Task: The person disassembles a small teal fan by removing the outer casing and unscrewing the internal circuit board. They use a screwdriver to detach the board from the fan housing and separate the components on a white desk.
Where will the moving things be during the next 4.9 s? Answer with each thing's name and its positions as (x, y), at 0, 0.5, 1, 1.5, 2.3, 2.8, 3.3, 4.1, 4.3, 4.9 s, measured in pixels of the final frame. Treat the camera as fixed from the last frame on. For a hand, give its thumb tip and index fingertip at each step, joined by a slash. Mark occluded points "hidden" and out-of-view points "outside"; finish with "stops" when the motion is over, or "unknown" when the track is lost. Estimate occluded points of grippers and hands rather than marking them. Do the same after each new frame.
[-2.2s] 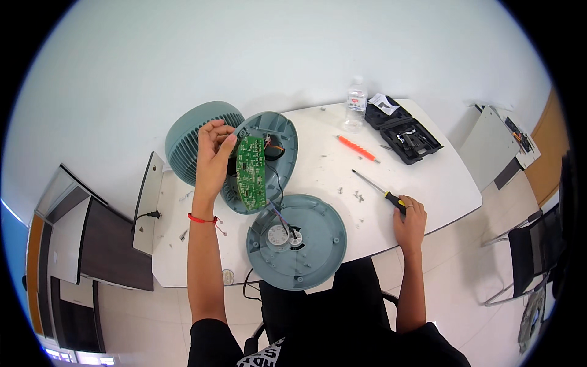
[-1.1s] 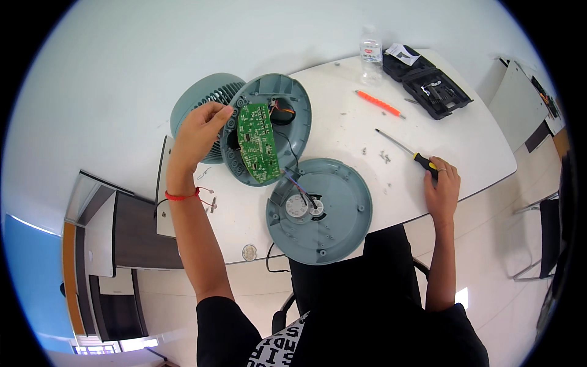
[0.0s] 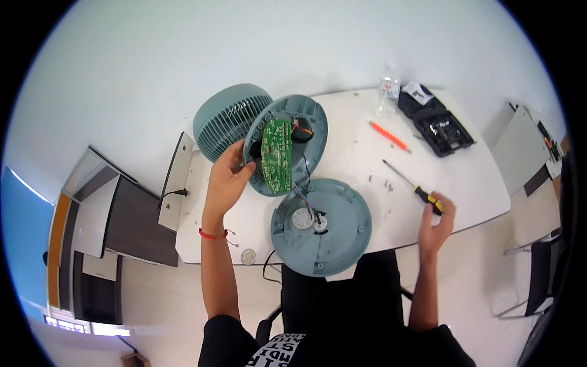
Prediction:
green and yellow circuit board: (277, 156) (277, 152) (291, 148) (298, 152) (306, 153) (306, 150) (308, 150) (308, 153) stops
left hand: (252, 163)/(248, 141) (264, 164)/(254, 145) (264, 165)/(257, 146) (268, 158)/(255, 147) (267, 154)/(254, 147) (263, 167)/(254, 149) (263, 166)/(255, 149) (266, 149)/(256, 139) stops
right hand: (423, 206)/(431, 191) (265, 187)/(297, 139) (284, 176)/(300, 142) (301, 175)/(305, 141) (317, 177)/(305, 145) (326, 168)/(298, 145) (326, 167)/(300, 146) (325, 168)/(301, 147) (324, 169)/(301, 148) (320, 174)/(300, 150)

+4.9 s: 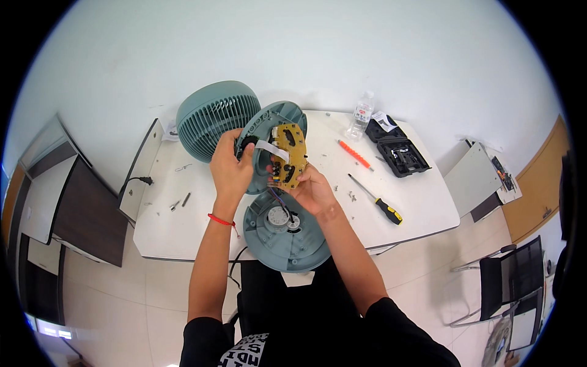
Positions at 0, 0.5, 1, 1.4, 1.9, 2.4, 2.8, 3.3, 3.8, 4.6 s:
teal fan body with open base housing: (251, 127) (250, 126) (248, 123) (243, 122) (252, 116) (275, 116) (275, 118) (274, 117) (272, 117) (267, 117)
green and yellow circuit board: (288, 156) (285, 155) (264, 146) (262, 156) stops
black and yellow screwdriver: (378, 200) (378, 200) (378, 200) (378, 200) (384, 194) (317, 180) (316, 185) (317, 185) (314, 185) (326, 169)
left hand: (250, 146)/(243, 135) (249, 146)/(241, 135) (240, 150)/(233, 140) (221, 153)/(216, 139) (225, 147)/(222, 134) (255, 111)/(260, 96) (256, 112)/(259, 109) (258, 115)/(262, 110) (257, 115)/(264, 110) (262, 112)/(271, 109)
right hand: (299, 177)/(280, 153) (294, 177)/(282, 154) (252, 177)/(261, 157) (369, 202)/(376, 192) (387, 212)/(388, 211) (332, 196)/(331, 197) (332, 198)/(331, 199) (328, 203)/(333, 198) (321, 211)/(331, 191) (339, 198)/(339, 180)

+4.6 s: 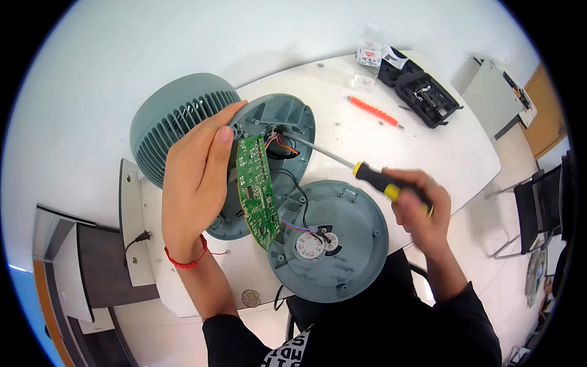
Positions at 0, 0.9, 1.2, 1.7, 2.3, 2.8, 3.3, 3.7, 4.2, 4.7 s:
right hand: (385, 213)/(379, 181) (398, 185)/(422, 154) (406, 187)/(425, 151) (408, 186)/(419, 157) (415, 184)/(417, 157) (410, 188)/(418, 157) (401, 188)/(415, 159) (404, 185)/(414, 158) (406, 185)/(417, 157) (401, 187)/(418, 156)

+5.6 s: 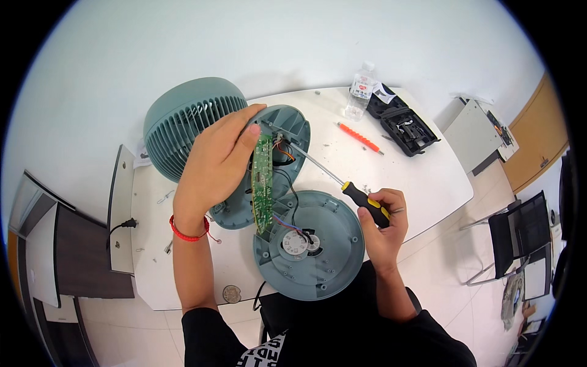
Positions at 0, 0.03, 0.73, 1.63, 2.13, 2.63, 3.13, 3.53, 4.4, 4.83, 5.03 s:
teal fan body with open base housing: (264, 127) (264, 127) (254, 122) (236, 141) (238, 136) (236, 134) (242, 136) (240, 136) (235, 135) (225, 144) (228, 140)
green and yellow circuit board: (263, 183) (263, 183) (263, 183) (263, 183) (263, 183) (266, 194) (290, 190) (296, 183) (292, 207) (284, 238) (284, 238)
black and yellow screwdriver: (345, 186) (346, 186) (374, 201) (350, 158) (350, 166) (286, 156) (318, 156) (324, 149) (306, 138) (249, 153) (251, 150)
left hand: (255, 125)/(259, 110) (255, 125)/(259, 110) (251, 130)/(256, 107) (218, 170)/(226, 148) (216, 166)/(226, 142) (215, 165)/(224, 144) (228, 154)/(234, 140) (224, 161)/(227, 147) (221, 154)/(223, 146) (232, 182)/(223, 149) (234, 180)/(227, 150)
right hand: (360, 210)/(372, 198) (361, 210)/(373, 199) (331, 203)/(325, 186) (344, 168)/(348, 164) (335, 169)/(334, 174) (253, 175)/(279, 149) (290, 168)/(301, 143) (296, 157)/(302, 131) (280, 154)/(294, 134) (257, 158)/(254, 142) (255, 161)/(257, 145)

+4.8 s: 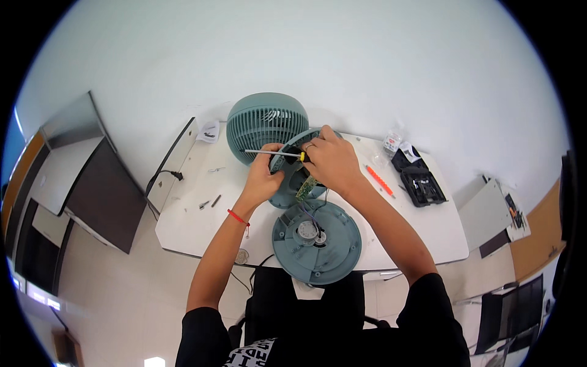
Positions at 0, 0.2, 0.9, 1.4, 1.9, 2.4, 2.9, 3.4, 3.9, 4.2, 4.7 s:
teal fan body with open base housing: (288, 143) (290, 142) (288, 145) (288, 145) (290, 145) (293, 143) (287, 147) (292, 155) (296, 147) stops
black and yellow screwdriver: (301, 156) (302, 156) (303, 165) (302, 163) (309, 159) (314, 160) (303, 169) (351, 171) (394, 206) (392, 208) (388, 213)
left hand: (280, 172)/(284, 147) (282, 172)/(286, 150) (277, 172)/(280, 156) (275, 171)/(279, 153) (280, 172)/(282, 156) (285, 170)/(286, 151) (287, 176)/(287, 151) (289, 178)/(281, 162) (289, 204)/(285, 189) (271, 194)/(264, 176) (296, 172)/(287, 148)
right hand: (305, 161)/(307, 150) (302, 163)/(307, 154) (304, 166)/(300, 155) (299, 166)/(302, 156) (301, 163)/(306, 156) (305, 164)/(308, 149) (301, 168)/(297, 137) (340, 161)/(340, 161) (394, 212)/(397, 204) (395, 216)/(395, 207) (302, 165)/(306, 134)

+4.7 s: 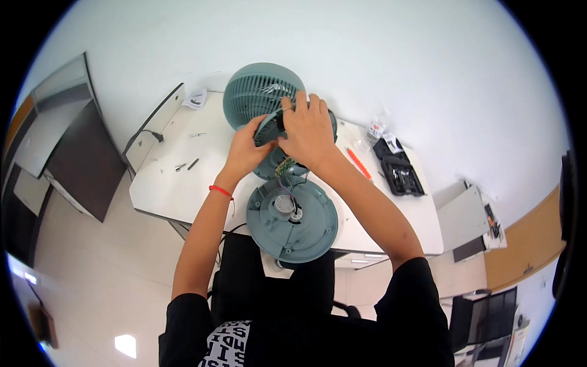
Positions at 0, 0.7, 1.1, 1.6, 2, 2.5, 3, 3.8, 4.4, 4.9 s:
teal fan body with open base housing: (273, 117) (282, 115) (284, 117) (288, 116) (283, 120) (287, 110) (299, 105) stops
black and yellow screwdriver: (364, 194) (353, 198) stops
left hand: (274, 141)/(269, 117) (283, 128)/(287, 110) (284, 128)/(288, 110) (285, 127)/(292, 111) (282, 127)/(287, 109) (285, 118)/(289, 106) (286, 102)/(292, 103) (284, 102)/(290, 106) (279, 102)/(284, 104) (279, 103)/(283, 104)
right hand: (282, 134)/(290, 104) (295, 125)/(300, 99) (297, 127)/(301, 101) (299, 123)/(301, 100) (299, 125)/(298, 100) (318, 114)/(321, 117) (291, 116)/(288, 125) (280, 118)/(284, 131) (276, 118)/(283, 133) (279, 123)/(290, 140)

